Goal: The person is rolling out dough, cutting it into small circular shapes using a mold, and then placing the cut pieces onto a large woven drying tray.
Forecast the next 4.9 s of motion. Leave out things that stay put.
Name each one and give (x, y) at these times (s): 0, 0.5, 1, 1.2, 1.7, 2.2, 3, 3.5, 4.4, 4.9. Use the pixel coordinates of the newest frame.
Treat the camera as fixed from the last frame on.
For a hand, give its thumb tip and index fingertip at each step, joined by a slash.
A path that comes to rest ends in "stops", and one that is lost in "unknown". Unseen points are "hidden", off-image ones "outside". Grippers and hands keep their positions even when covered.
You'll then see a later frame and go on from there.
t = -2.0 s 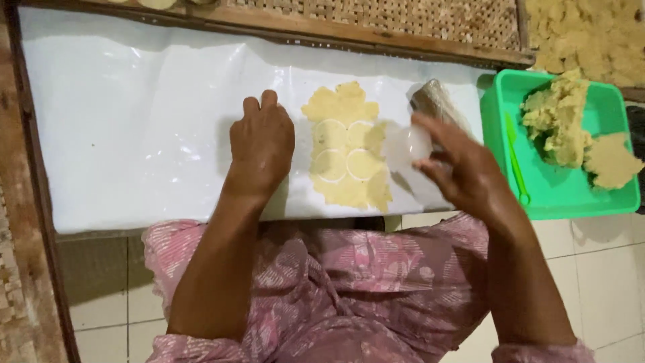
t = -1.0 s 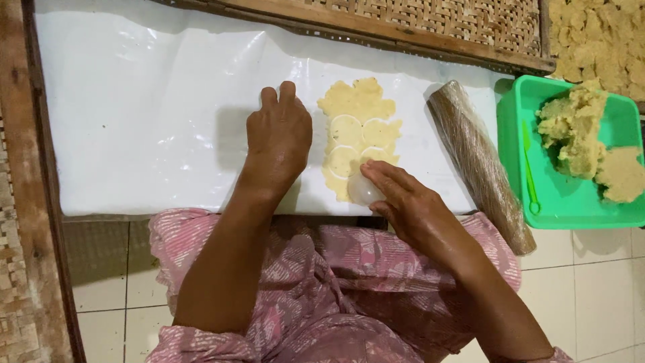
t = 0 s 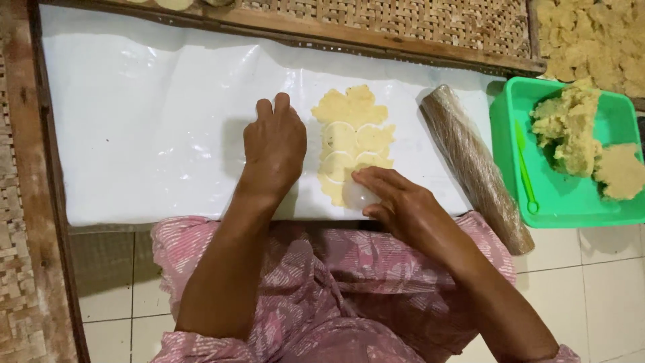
translucent round plastic mold: (359, 194) (361, 191) (427, 143) (434, 133) (442, 134) stops
large ragged dough scrap: (350, 106) (350, 106) (350, 106) (350, 106) (335, 109) (336, 104) (370, 83) stops
left hand: (284, 132)/(286, 127) (284, 137)/(285, 132) (286, 130)/(287, 128) (280, 135)/(283, 124) (278, 134)/(282, 126) (277, 140)/(282, 131) (307, 137)/(321, 112) (311, 154)/(322, 119) (330, 162)/(323, 126) (322, 204)/(314, 169)
right hand: (365, 212)/(351, 174) (367, 206)/(355, 168) (433, 164)/(432, 127) (444, 153)/(440, 116) (365, 107)/(356, 82) (358, 86)/(357, 84) (409, 97)/(396, 58) (451, 108)/(443, 70) (448, 109)/(438, 82) (442, 110)/(434, 80)

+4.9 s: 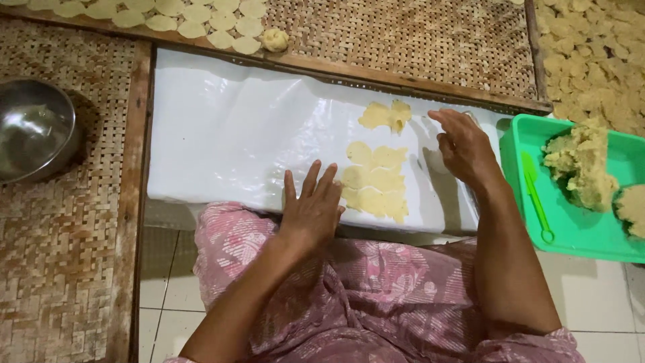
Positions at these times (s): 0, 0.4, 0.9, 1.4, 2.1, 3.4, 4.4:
small pointed dough scrap: hidden hidden hidden (348, 168) (333, 126) (335, 118) (334, 117)
left hand: (341, 211)/(336, 182) (350, 195)/(337, 165) (349, 220)/(358, 203) (341, 184)/(349, 168) (322, 136)/(336, 116) (323, 140)/(337, 127) (327, 141)/(338, 125)
right hand: (443, 136)/(433, 113) (442, 136)/(432, 113) (441, 139)/(432, 116) (442, 140)/(436, 119) (389, 182)/(362, 162) (383, 172)/(371, 162) (412, 130)/(408, 127)

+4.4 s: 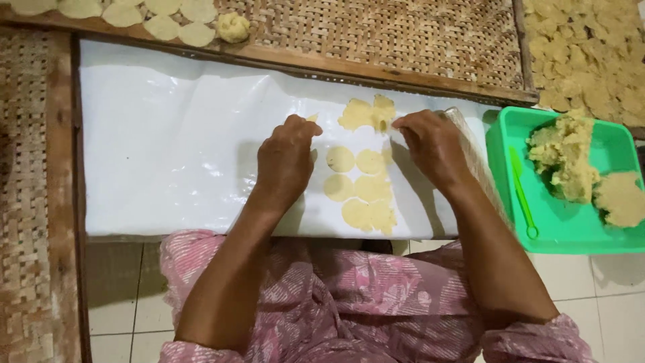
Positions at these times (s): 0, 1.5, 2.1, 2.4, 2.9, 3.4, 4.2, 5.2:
crumpled dough trimming: (383, 218) (383, 218) (382, 216) (384, 213) (383, 212) (378, 216) (389, 216) (389, 127)
left hand: (305, 146)/(317, 129) (297, 147)/(317, 132) (300, 145)/(316, 133) (302, 148)/(317, 133) (301, 147)/(317, 136) (303, 149)/(320, 134) (301, 149)/(319, 135) (309, 152)/(312, 147)
right hand: (402, 128)/(397, 125) (415, 201)/(389, 176) (379, 212)/(388, 172) (391, 232)/(393, 192) (391, 213)/(391, 180) (386, 228)/(383, 215) (392, 225)/(387, 211) (401, 126)/(398, 121)

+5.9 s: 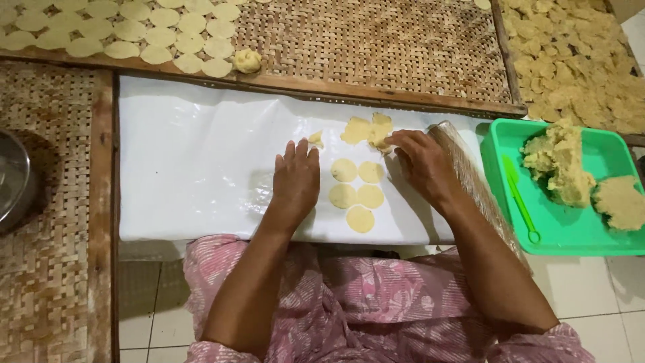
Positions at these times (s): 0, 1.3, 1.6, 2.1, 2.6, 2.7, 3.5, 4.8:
small dough ball: (247, 61) (247, 61) (247, 61) (247, 61) (247, 61) (247, 61) (263, 85) (295, 141)
thin round dough disc: (344, 170) (344, 170) (344, 170) (344, 170) (344, 170) (344, 170) (344, 170) (355, 178)
left hand: (311, 170)/(313, 150) (235, 152)/(191, 133) (270, 164)/(261, 136) (263, 171)/(266, 144) (269, 171)/(267, 143) (267, 170)/(268, 144) (260, 172)/(264, 142) (268, 170)/(273, 140)
right hand: (399, 153)/(388, 141) (404, 157)/(397, 145) (366, 191)/(364, 184) (333, 196)/(340, 186) (336, 191)/(334, 177) (341, 185)/(337, 175) (261, 98)/(261, 82) (364, 185)/(366, 183)

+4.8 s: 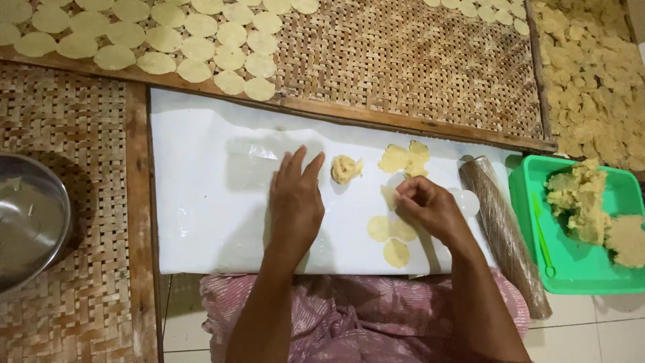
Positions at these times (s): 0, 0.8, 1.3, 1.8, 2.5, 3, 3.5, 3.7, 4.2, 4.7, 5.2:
thin round dough disc: (392, 196) (376, 188) (368, 189) (368, 189) (336, 36) (321, 18) (308, 5) (315, 11) (320, 14) (322, 13) (313, 25)
left hand: (310, 185)/(319, 154) (361, 190)/(357, 162) (364, 193)/(362, 167) (362, 191)/(359, 165) (342, 171)/(342, 149) (344, 173)/(347, 152) (344, 173)/(346, 152) (344, 172)/(348, 151) (344, 173)/(349, 153) (346, 174)/(351, 154) (341, 169)/(343, 154)
right hand: (400, 203)/(401, 200) (398, 190)/(392, 185) (387, 196)/(379, 189) (384, 180)/(374, 166) (346, 24)/(341, 16) (337, 14)/(333, 5) outside (334, 8)/(330, 2) (339, 11)/(334, 6) (342, 7)/outside (375, 30)/(366, 22)

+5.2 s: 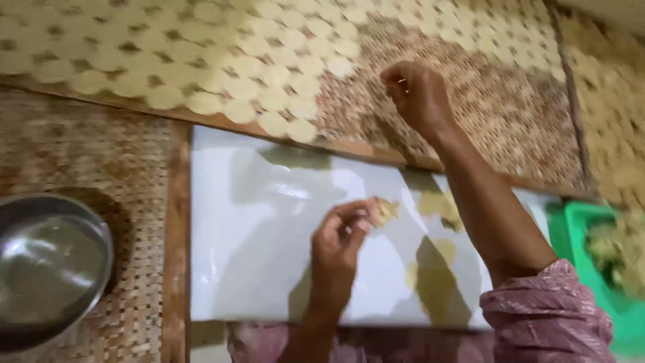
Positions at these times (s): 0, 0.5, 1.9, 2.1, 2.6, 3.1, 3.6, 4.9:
thin round dough disc: (443, 251) (443, 251) (421, 246) (413, 245) (406, 250) (401, 179) (332, 91) (333, 89)
left hand: (366, 223)/(368, 206) (368, 227)/(362, 226) (396, 241)/(399, 223) (402, 251)/(396, 219) (401, 256)/(402, 232) (383, 238)/(377, 207) (388, 239)/(388, 212) (388, 233)/(388, 209)
right hand: (394, 82)/(385, 75) (469, 240)/(471, 240) (443, 245)/(432, 243) (437, 246)/(426, 243) (425, 243)/(408, 229) (412, 173)/(406, 162) (344, 84)/(342, 78) (349, 87)/(348, 79)

